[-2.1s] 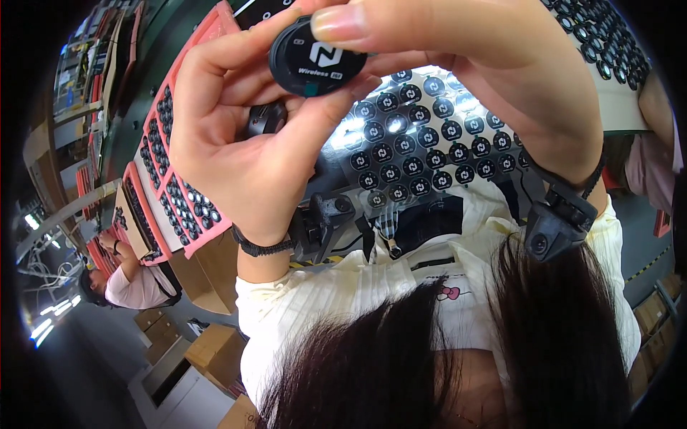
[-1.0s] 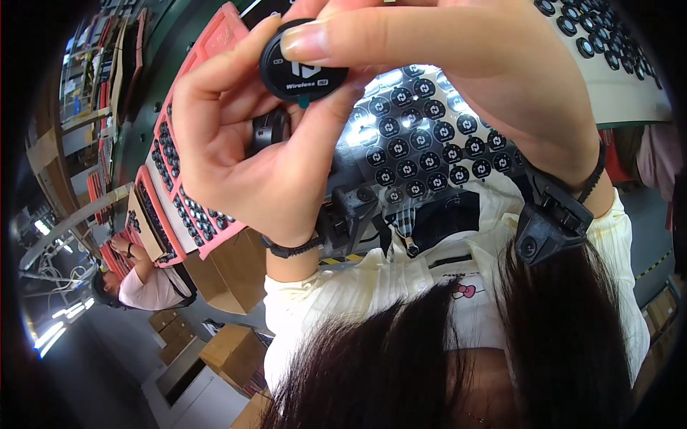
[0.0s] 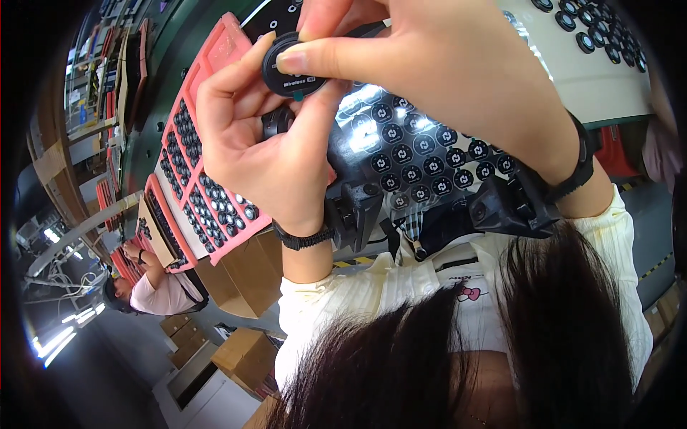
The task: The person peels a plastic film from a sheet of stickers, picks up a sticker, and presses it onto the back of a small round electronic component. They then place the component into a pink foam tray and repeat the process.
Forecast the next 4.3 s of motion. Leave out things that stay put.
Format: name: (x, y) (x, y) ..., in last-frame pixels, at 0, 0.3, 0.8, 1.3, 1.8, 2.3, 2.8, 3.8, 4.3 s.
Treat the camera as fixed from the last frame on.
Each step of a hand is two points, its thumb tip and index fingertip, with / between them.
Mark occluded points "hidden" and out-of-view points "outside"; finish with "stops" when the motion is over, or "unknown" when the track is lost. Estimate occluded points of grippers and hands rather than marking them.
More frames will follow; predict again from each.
round black component: (294, 66) (307, 70) (307, 85) (304, 104) (251, 137) (239, 124) (260, 128) (259, 99) (259, 99)
round black component: (278, 122) (287, 130) (271, 149) (263, 158) hidden hidden hidden hidden hidden
clear sheet of round stickers: (429, 143) (429, 143) (429, 143) (429, 143) (429, 143) (429, 143) (429, 143) (429, 143) (446, 121)
round black logo sticker: (297, 69) (307, 72) (315, 83) (322, 100) hidden hidden hidden hidden hidden
left hand: (333, 71)/(262, 45) (338, 76)/(270, 53) (343, 93)/(275, 47) (343, 110)/(284, 69) (265, 143)/(255, 133) (233, 129)/(230, 129) (267, 129)/(257, 114) (243, 107)/(245, 89) (325, 66)/(311, 59)
right hand: (313, 52)/(352, 39) (315, 62)/(331, 11) (304, 13)/(336, 86) (331, 97)/(333, 95) (369, 37)/(363, 49) (371, 37)/(365, 55) (365, 38)/(361, 58) outside/(376, 8) (353, 70)/(353, 63)

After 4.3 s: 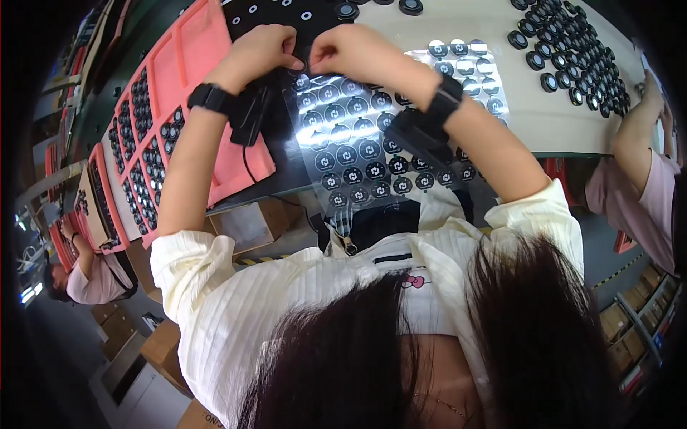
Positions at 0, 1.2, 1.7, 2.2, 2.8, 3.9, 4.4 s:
round black component: hidden (347, 14) (345, 13) (334, 10) (371, 39) (378, 57) (387, 119)
round black logo sticker: hidden (427, 49) (448, 23) (463, 8) (417, 26) (384, 59) (398, 116)
round black logo sticker: (303, 80) outside hidden hidden hidden hidden hidden
left hand: (292, 58)/(281, 49) (397, 79)/(414, 36) (363, 26)/outside (350, 17)/(337, 11) (383, 60)/(353, 0) (396, 81)/(356, 5) (365, 126)/(363, 66)
right hand: (318, 67)/(319, 61) (429, 41)/outside (452, 22)/outside outside (443, 44)/outside (461, 61)/outside (466, 62)/(497, 12)

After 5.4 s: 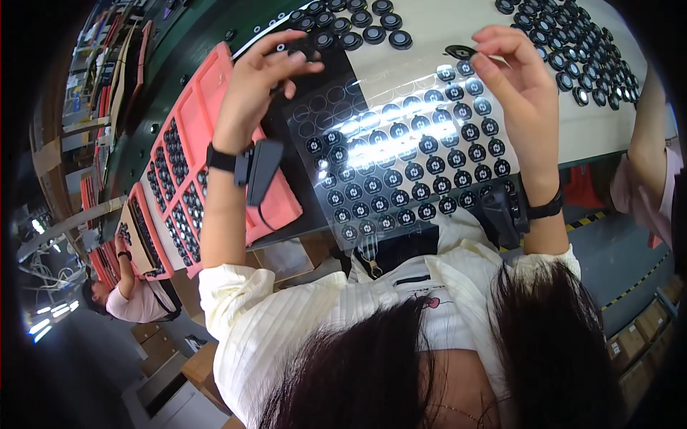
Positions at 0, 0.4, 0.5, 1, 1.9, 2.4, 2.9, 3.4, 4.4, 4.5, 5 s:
round black component: (331, 167) (320, 159) (321, 167) (316, 176) (317, 176) hidden hidden hidden hidden hidden hidden
round black component: (304, 49) (358, 131) (358, 134) (368, 142) (358, 135) (371, 167) (229, 180) (241, 169) (235, 146) stops
round black logo sticker: (460, 51) (399, 98) (396, 120) (373, 154) (360, 137) hidden hidden hidden hidden hidden hidden
left hand: (303, 58)/(305, 39) (370, 154)/(371, 107) (374, 160)/(369, 111) (357, 162)/(343, 106) (355, 151)/(329, 87) (359, 171)/(356, 122) (248, 178)/(247, 156) (251, 177)/(236, 161) (238, 154)/(223, 145) (233, 156)/(222, 148) (235, 178)/(231, 166)
right hand: (474, 69)/(478, 41) (431, 125)/(439, 116) (422, 143)/(424, 134) (375, 135)/(378, 146) (370, 160)/(374, 151) (374, 144)/(381, 85) (454, 112)/(476, 59) (461, 114)/(475, 71) unknown

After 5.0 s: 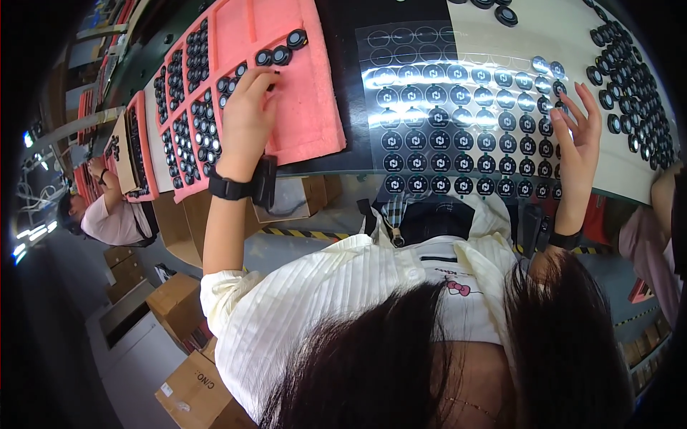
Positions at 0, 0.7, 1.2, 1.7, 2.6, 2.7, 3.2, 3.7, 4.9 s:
round black component: hidden hidden (520, 21) (520, 21) (520, 21) (520, 21) (527, 36) (550, 61) (520, 82)
round black logo sticker: hidden hidden (534, 69) (536, 89) (546, 9) hidden hidden hidden hidden
round black logo sticker: hidden hidden (554, 76) (554, 76) (560, 94) (572, 76) (582, 61) (553, 73) (530, 86)
left hand: (268, 90)/(270, 74) (273, 75)/(259, 76) (381, 36)/(375, 23) (484, 95)/(511, 48) (481, 90)/(525, 55) (489, 78)/(525, 51) (518, 50)/(528, 36) (532, 79)/(532, 8) (497, 100)/(513, 38)

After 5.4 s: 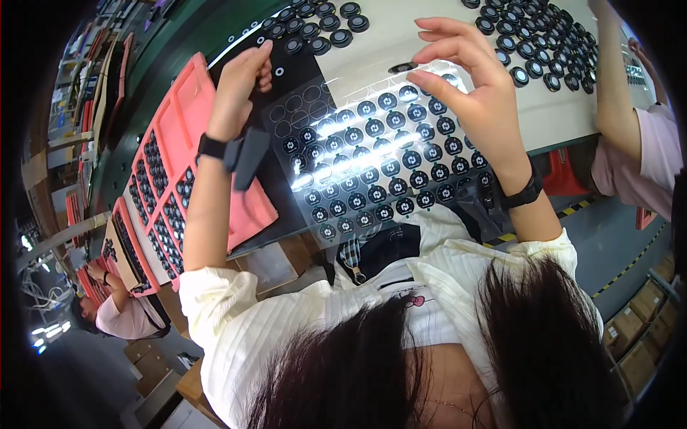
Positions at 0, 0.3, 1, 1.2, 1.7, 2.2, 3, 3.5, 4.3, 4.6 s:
round black component: (310, 128) (297, 133) (266, 147) (263, 155) (256, 153) (261, 152) hidden hidden (208, 199) (227, 209)
round black component: (294, 45) (292, 47) (299, 111) (293, 119) (287, 114) (288, 114) (274, 181) (229, 183) (223, 155) (223, 155)
round black logo sticker: (404, 68) (408, 84) (317, 104) (306, 110) (294, 109) (290, 110) hidden hidden hidden hidden
left hand: (271, 57)/(274, 57) (298, 46)/(294, 34) (322, 130)/(294, 80) (314, 131)/(280, 88) (307, 121)/(263, 83) (308, 124)/(264, 86) (278, 190)/(275, 156) (236, 188)/(224, 180) (201, 182)/(201, 174) (242, 205)/(229, 193)
right hand: (420, 75)/(419, 49) (418, 84)/(422, 66) (316, 84)/(314, 94) (304, 90)/(304, 104) (292, 87)/(291, 103) (292, 87)/(290, 98) (339, 152)/(343, 70) (456, 71)/(464, 45) stops

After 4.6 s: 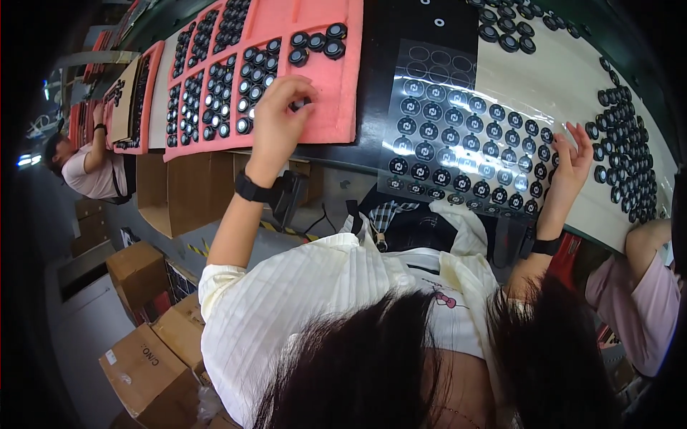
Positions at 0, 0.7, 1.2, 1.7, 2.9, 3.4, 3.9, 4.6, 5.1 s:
round black component: (299, 103) (320, 69) (315, 61) (321, 62) stops
clear sheet of round stickers: (474, 133) (474, 133) (474, 133) (474, 133) (485, 125) (488, 122) (482, 115) (488, 113) (501, 112)
left hand: (315, 108)/(312, 88) (317, 79)/(308, 65) (317, 73)/(297, 76) (360, 144)/(356, 110) (414, 163)/(416, 160) (418, 144)/(411, 142) (417, 131)/(401, 132) (466, 175)/(479, 139) (453, 196)/(478, 139)
right hand: (564, 137)/(577, 125) (562, 137)/(576, 124) (560, 136)/(574, 124) (607, 179)/(611, 162) (544, 189)/(542, 186) (546, 165)/(549, 170) (525, 155)/(550, 169) (527, 146)/(550, 150) (473, 178)/(493, 145)

